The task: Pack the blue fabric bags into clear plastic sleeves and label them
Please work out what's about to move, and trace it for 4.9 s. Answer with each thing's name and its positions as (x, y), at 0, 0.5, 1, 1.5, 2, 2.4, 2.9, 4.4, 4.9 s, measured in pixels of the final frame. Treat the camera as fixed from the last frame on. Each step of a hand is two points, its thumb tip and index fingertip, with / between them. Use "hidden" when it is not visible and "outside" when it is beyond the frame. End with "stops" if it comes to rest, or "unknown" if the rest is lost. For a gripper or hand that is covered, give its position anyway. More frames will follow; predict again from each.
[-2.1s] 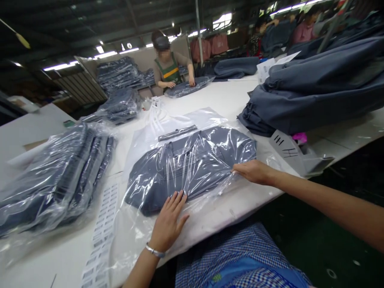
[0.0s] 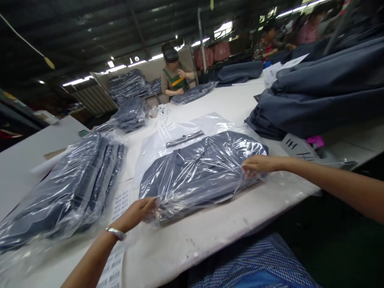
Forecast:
blue fabric bag in clear plastic sleeve: (201, 172) (199, 173) (198, 173) (205, 172) (209, 169) (209, 167) (207, 168) (194, 175) (194, 172)
left hand: (159, 198)/(157, 209) (165, 191)/(162, 201) (165, 191)/(159, 202) (158, 197)/(150, 206) (151, 194)/(150, 199) (154, 200)/(152, 203) (150, 194)/(147, 200) unknown
right hand: (241, 167)/(247, 175) (235, 167)/(243, 167) (233, 164)/(228, 161) (232, 164)/(231, 162) (231, 165)/(231, 163) (231, 164)/(231, 163) (231, 163)/(233, 164) (259, 151)/(260, 153) (264, 145)/(261, 145)

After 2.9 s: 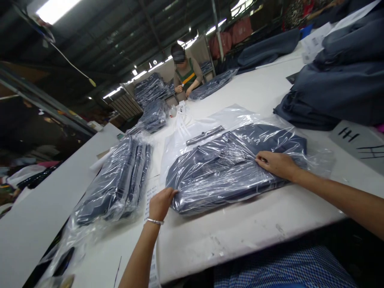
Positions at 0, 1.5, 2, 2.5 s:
blue fabric bag in clear plastic sleeve: (229, 166) (215, 173) (215, 171) (210, 176)
right hand: (257, 160)/(259, 161) (296, 146)/(296, 147) (303, 139)/(299, 138) (294, 162)/(296, 162)

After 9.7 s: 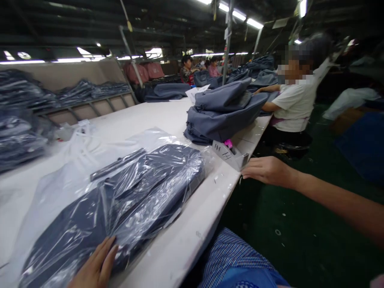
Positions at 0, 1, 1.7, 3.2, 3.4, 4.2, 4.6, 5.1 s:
blue fabric bag in clear plastic sleeve: (126, 208) (142, 197) (149, 195) (161, 188) (162, 184) (77, 237) (128, 227) (153, 211)
left hand: (110, 250)/(117, 235) (100, 253)/(88, 234) (101, 253)/(89, 234) (165, 230)/(147, 204) (153, 228)/(146, 200) outside outside (169, 266)/(180, 261)
right hand: (248, 177)/(244, 178) (110, 244)/(116, 236) (112, 236)/(115, 219) unknown

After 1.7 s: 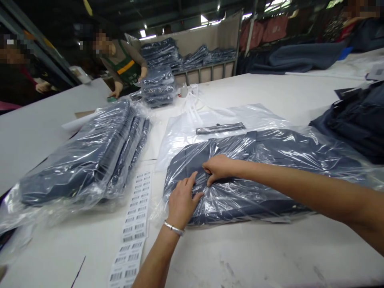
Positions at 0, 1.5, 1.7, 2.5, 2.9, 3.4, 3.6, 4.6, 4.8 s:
blue fabric bag in clear plastic sleeve: (255, 176) (267, 175) (271, 172) (226, 177) (248, 195) (260, 195) (272, 195) (259, 193) (259, 193)
strip of barcode labels: (134, 226) (134, 226) (134, 226) (134, 226) (134, 226) (134, 226) (134, 226) (134, 226) (137, 244)
left hand: (201, 193)/(197, 173) (259, 222)/(253, 184) (246, 209)/(251, 178) (297, 94)/(274, 112) (198, 211)/(206, 203) outside/(295, 284) (256, 243)/(251, 214) (205, 260)/(215, 242) (136, 286)/(127, 260)

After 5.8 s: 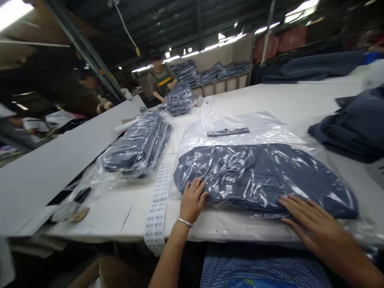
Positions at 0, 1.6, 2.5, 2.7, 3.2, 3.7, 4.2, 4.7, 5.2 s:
strip of barcode labels: (158, 208) (154, 230) (151, 231) (152, 231) (153, 228) (153, 227) (153, 229) (174, 169) (174, 169)
small barcode sticker: hidden hidden hidden hidden hidden outside outside (134, 271) (208, 217)
left hand: (204, 193)/(205, 182) (154, 267)/(143, 257) outside/(143, 277) outside/(140, 277) outside/(139, 278) outside/(146, 273) outside/(127, 285) (125, 283)/(103, 280) (205, 233)/(207, 221)
right hand: (284, 223)/(276, 202) (170, 283)/(166, 285) (165, 287)/outside (165, 285)/outside outside outside (166, 281)/outside outside/(172, 280) (212, 220)/(208, 221)

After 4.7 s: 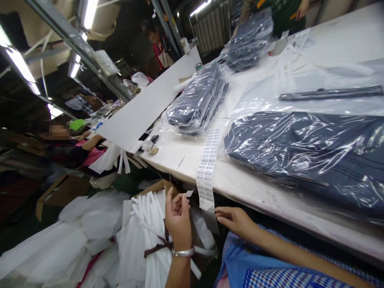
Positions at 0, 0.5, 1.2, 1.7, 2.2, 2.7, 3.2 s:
small barcode sticker: (189, 194) (267, 185) (331, 169) (331, 131) (324, 134) (322, 136) (322, 138)
left hand: (184, 197)/(171, 189) (256, 196)/(267, 187) (327, 162)/(311, 141) (316, 124)/(318, 111) (314, 129)/(325, 119) (313, 134)/(328, 126) (313, 139)/(325, 131)
right hand: (214, 219)/(211, 213) (274, 188)/(264, 188) (339, 166)/(332, 171) (341, 132)/(338, 134) (331, 135)/(326, 131) (330, 137)/(326, 132) (324, 141)/(322, 133)

